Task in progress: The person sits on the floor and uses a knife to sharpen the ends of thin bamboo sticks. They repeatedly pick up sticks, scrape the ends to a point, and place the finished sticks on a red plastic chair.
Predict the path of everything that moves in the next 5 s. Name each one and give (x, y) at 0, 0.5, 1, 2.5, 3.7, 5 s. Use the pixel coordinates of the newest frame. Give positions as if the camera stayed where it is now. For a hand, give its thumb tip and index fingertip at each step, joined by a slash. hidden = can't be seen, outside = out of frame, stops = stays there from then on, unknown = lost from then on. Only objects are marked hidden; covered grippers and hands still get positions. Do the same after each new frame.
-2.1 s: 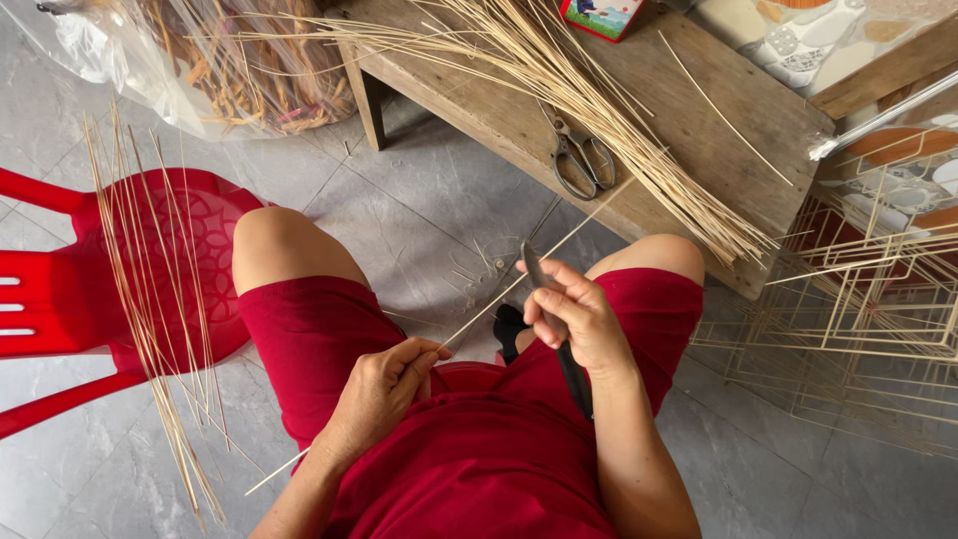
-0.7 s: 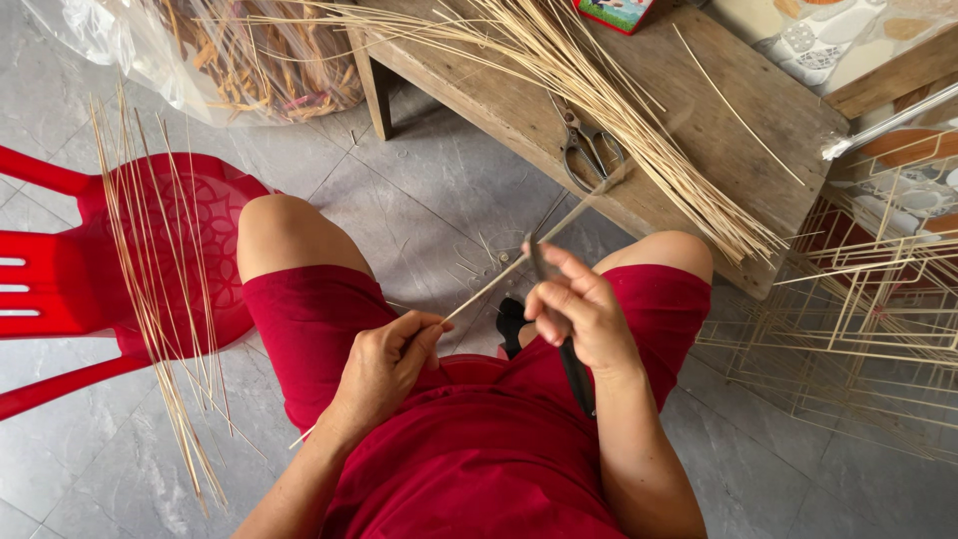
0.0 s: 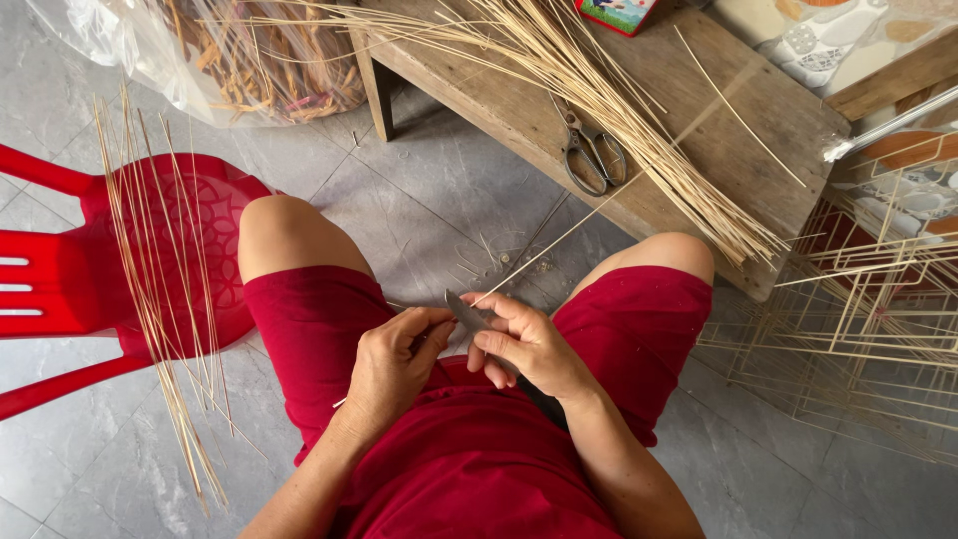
black-handled knife: (506, 359) (562, 327) (559, 332) (548, 327) (540, 327) (495, 359)
thin bamboo stick: (546, 250) (561, 247) (575, 247) (570, 215) (575, 201) (559, 217)
left hand: (448, 329)/(449, 316) (434, 339)/(439, 328) (451, 331)/(449, 319) (432, 349)/(445, 355) (440, 345)/(453, 352) (444, 327)/(451, 322)
right hand: (482, 334)/(463, 300) (548, 282)/(532, 254) (540, 294)/(525, 259) (545, 295)/(537, 235) (545, 286)/(546, 240) (472, 334)/(455, 300)

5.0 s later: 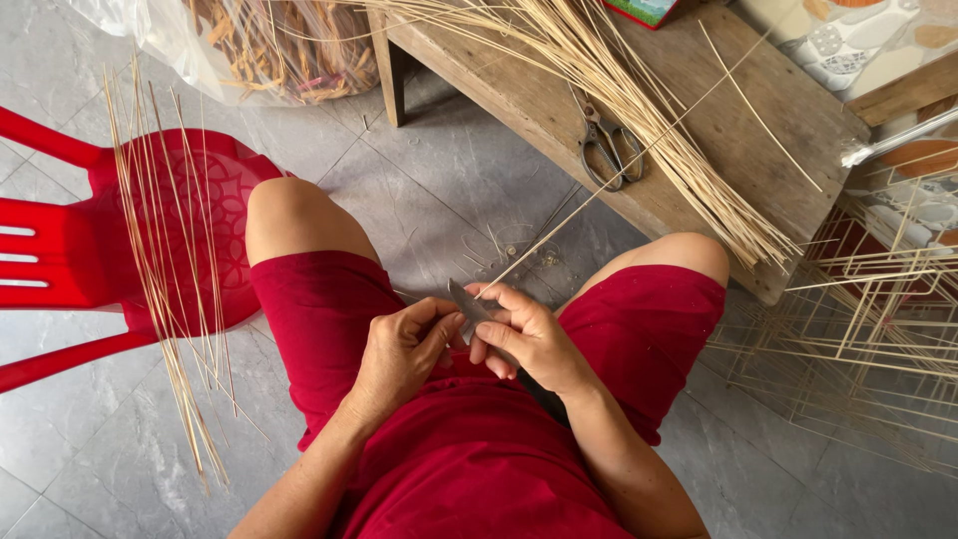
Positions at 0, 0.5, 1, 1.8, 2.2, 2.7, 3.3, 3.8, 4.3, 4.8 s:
black-handled knife: (506, 352) (562, 320) (516, 351) (577, 318) (578, 329) (547, 325) (538, 322) (592, 237) (638, 192) (635, 145)
thin bamboo stick: (576, 211) (593, 219) (568, 206) (598, 224) (615, 209) (315, 274) hidden hidden hidden hidden
left hand: (456, 318)/(463, 313) (447, 331)/(454, 331) (462, 324)/(475, 328) (427, 349)/(440, 356) (462, 385)/(456, 323) (328, 308)/(330, 283) (178, 380)/(172, 375) (153, 295)/(147, 291) (388, 205)/(394, 192) (465, 209)/(469, 204)
right hand: (483, 326)/(467, 292) (549, 278)/(533, 253) (496, 326)/(474, 286) (568, 277)/(550, 249) (570, 285)/(553, 252) (531, 278)/(515, 242) (516, 273)/(500, 253) (593, 186)/(581, 175) (645, 135)/(639, 134) (626, 148)/(629, 149)

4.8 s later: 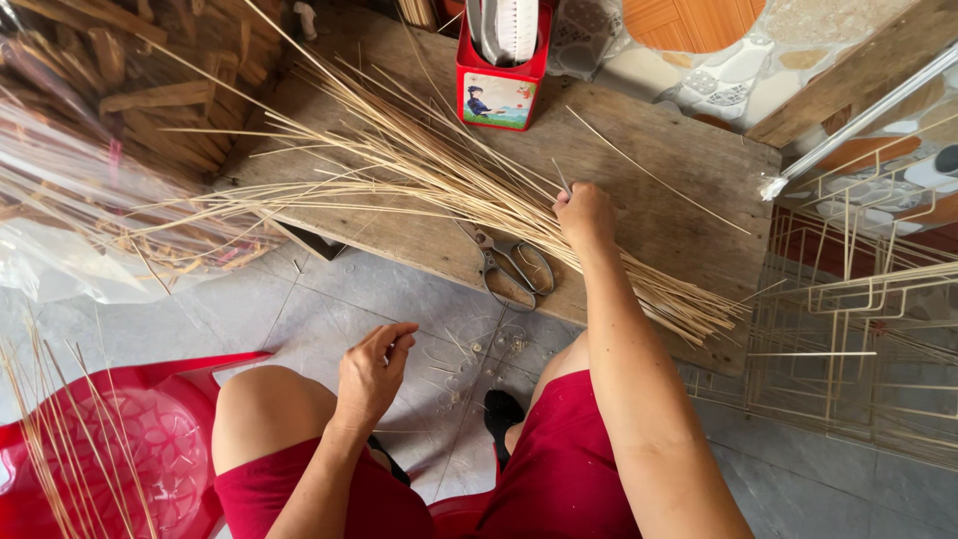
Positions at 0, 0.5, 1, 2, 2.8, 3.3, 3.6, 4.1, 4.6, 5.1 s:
black-handled knife: (567, 192) (595, 183) (613, 197) (486, 258) (511, 440) (513, 518) outside outside (521, 526) (540, 507)
thin bamboo stick: (539, 178) (554, 170) (566, 149) (438, 272) (384, 361) (489, 339) (484, 420) (482, 446) (452, 493) (449, 504)
left hand: (409, 336)/(412, 327) (396, 334)/(398, 325) (397, 334)/(398, 326) (406, 310)/(406, 299) (351, 496)/(364, 460) (411, 494)/(426, 471) (426, 516)/(436, 493) outside/(431, 527) outside/(409, 538) outside/(433, 531)
right hand: (560, 197)/(563, 197) (574, 187)/(577, 189) (592, 171)/(593, 168) (478, 227)/(470, 221) (490, 382)/(475, 385) (487, 492)/(458, 418) (458, 510)/(435, 473) (467, 504)/(442, 488) (494, 475)/(467, 465) (513, 455)/(485, 438)

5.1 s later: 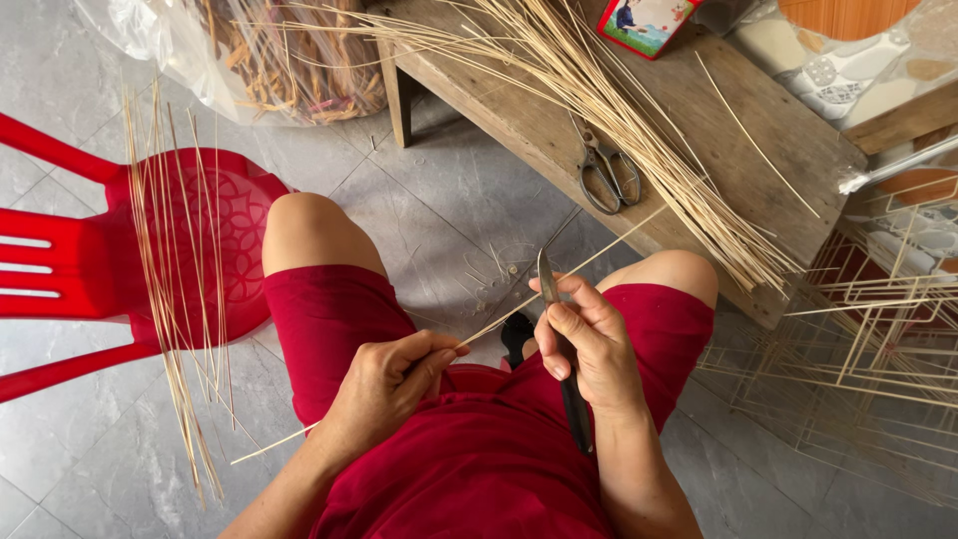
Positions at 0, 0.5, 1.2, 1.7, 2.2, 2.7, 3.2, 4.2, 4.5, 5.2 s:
black-handled knife: (564, 352) (596, 334) (617, 330) (543, 364) (529, 387) (544, 360) (574, 349) (528, 363) (525, 367) (531, 356)
thin bamboo stick: (486, 328) (468, 337) (457, 304) (501, 292) (277, 268) (431, 271) (577, 274) (555, 281) (554, 281) (540, 276)
left hand: (450, 352)/(462, 349) (409, 368)/(428, 356) (415, 337)/(430, 329) (454, 327)/(462, 319) (170, 242)/(174, 228) (442, 277)/(452, 263) (418, 304)/(422, 278) (444, 349)/(453, 342) (460, 338)/(467, 328) (466, 335)/(471, 325)
right hand: (556, 302)/(534, 285) (598, 283)/(580, 262) (626, 276)/(620, 231) (533, 318)/(508, 274) (517, 355)/(478, 332) (547, 325)/(525, 267) (578, 304)/(555, 265) (511, 322)/(490, 309) (506, 325)/(486, 310) (515, 311)/(495, 301)

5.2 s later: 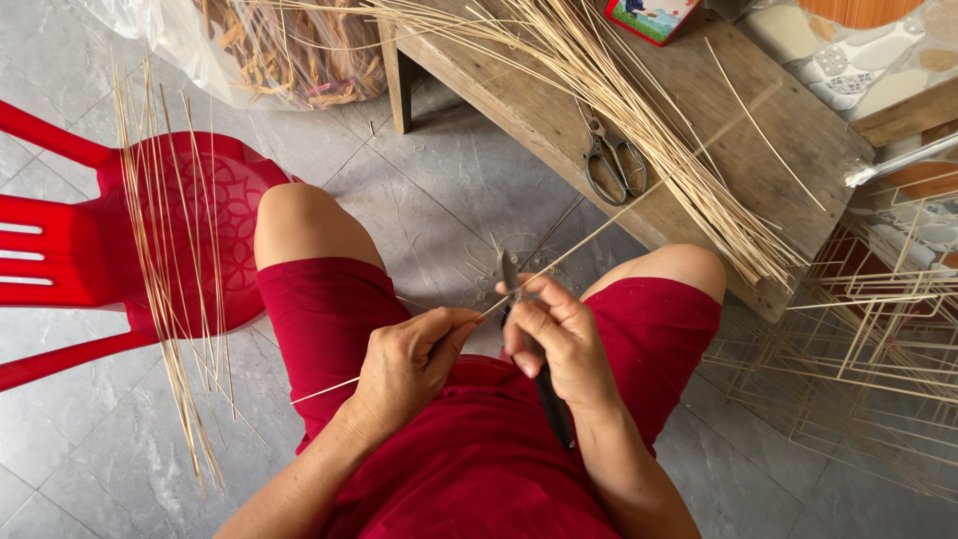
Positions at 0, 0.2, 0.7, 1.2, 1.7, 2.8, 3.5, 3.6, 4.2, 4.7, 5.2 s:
black-handled knife: (536, 349) (541, 345) (547, 342) (526, 343) (559, 365) (525, 353) (507, 355) (505, 357) (505, 358) (508, 357) (530, 342)
thin bamboo stick: (546, 268) (532, 279) (531, 285) (508, 274) (523, 272) (517, 231) (496, 278) (497, 280) (477, 299) (468, 313) (463, 326)
left hand: (471, 326)/(475, 317) (466, 336)/(471, 325) (463, 342)/(466, 328) (461, 312)/(464, 301) (455, 323)/(463, 311) (416, 320)/(429, 315) (447, 332)/(455, 315) (453, 321)/(458, 310) (446, 332)/(453, 318) (454, 338)/(458, 328) (449, 344)/(454, 332)
right hand: (521, 303)/(500, 292) (529, 300)/(509, 290) (536, 297)/(516, 278) (512, 322)/(544, 245) (538, 305)/(537, 259) (507, 315)/(491, 266) (485, 320)/(468, 291) (482, 325)/(466, 300) (485, 320)/(468, 306) (489, 318)/(472, 304) (515, 298)/(498, 283)

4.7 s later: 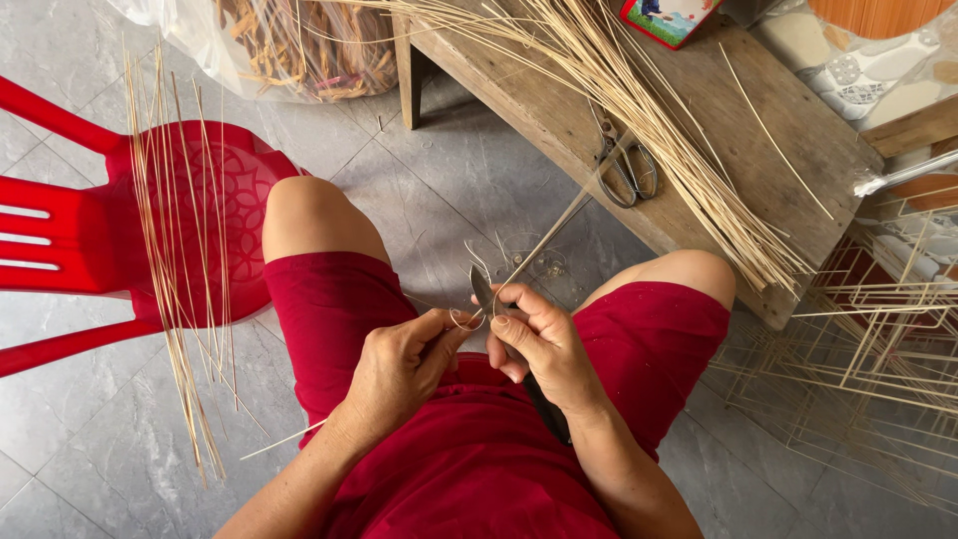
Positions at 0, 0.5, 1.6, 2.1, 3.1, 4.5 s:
black-handled knife: (518, 355) (541, 340) (581, 314) (561, 331) (566, 315) (527, 323)
thin bamboo stick: (479, 310) (474, 323) (439, 341) (465, 331) (434, 322) (429, 340)
left hand: (464, 335)/(468, 325) (459, 341)/(464, 329) (433, 346)/(442, 334) (475, 327)/(479, 320) (430, 323)/(440, 323) (470, 290)/(479, 291)
right hand: (500, 315)/(482, 301) (527, 296)/(510, 280) (575, 267)/(558, 255) (548, 286)/(529, 274) (556, 258)/(548, 237) (508, 300)/(488, 267)

